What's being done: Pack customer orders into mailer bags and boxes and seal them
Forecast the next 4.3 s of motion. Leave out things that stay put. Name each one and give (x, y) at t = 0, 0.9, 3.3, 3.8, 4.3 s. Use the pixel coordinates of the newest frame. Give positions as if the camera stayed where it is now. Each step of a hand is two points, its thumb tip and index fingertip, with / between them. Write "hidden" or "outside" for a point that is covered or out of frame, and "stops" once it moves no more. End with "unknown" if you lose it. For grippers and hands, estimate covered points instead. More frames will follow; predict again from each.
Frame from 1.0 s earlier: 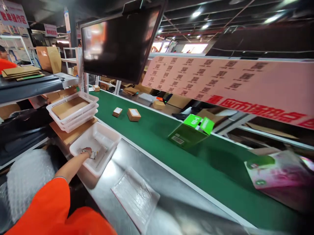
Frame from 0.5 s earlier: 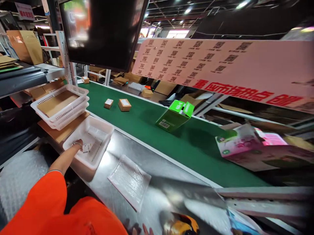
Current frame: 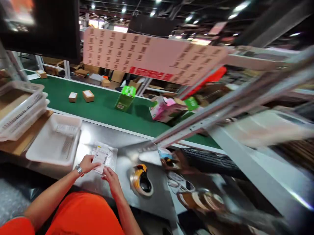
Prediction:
printed shipping label: (100, 159) (113, 163) (160, 215) (103, 162) (102, 158)
left hand: (102, 161)/(97, 161) (115, 174)/(113, 176) (132, 205)/(136, 209) unknown
right hand: (106, 168)/(102, 170) (118, 179)/(116, 178) (142, 209)/(135, 206) (103, 167)/(104, 171) (105, 169)/(107, 172)

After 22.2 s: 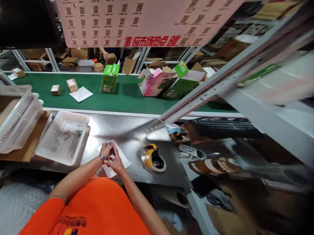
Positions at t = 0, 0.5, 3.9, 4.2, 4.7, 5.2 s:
white bubble mailer: (116, 160) (110, 157) (111, 155) (110, 153) (112, 155) (109, 157)
small bagged metal parts: (100, 153) (128, 162) hidden (120, 161) hidden hidden

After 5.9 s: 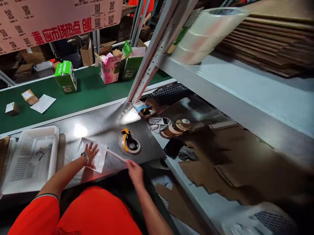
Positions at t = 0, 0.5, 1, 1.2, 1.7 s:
left hand: (96, 170)/(99, 149) (90, 164)/(96, 148) (92, 168)/(98, 149) (93, 169)/(99, 147) (96, 170)/(102, 149)

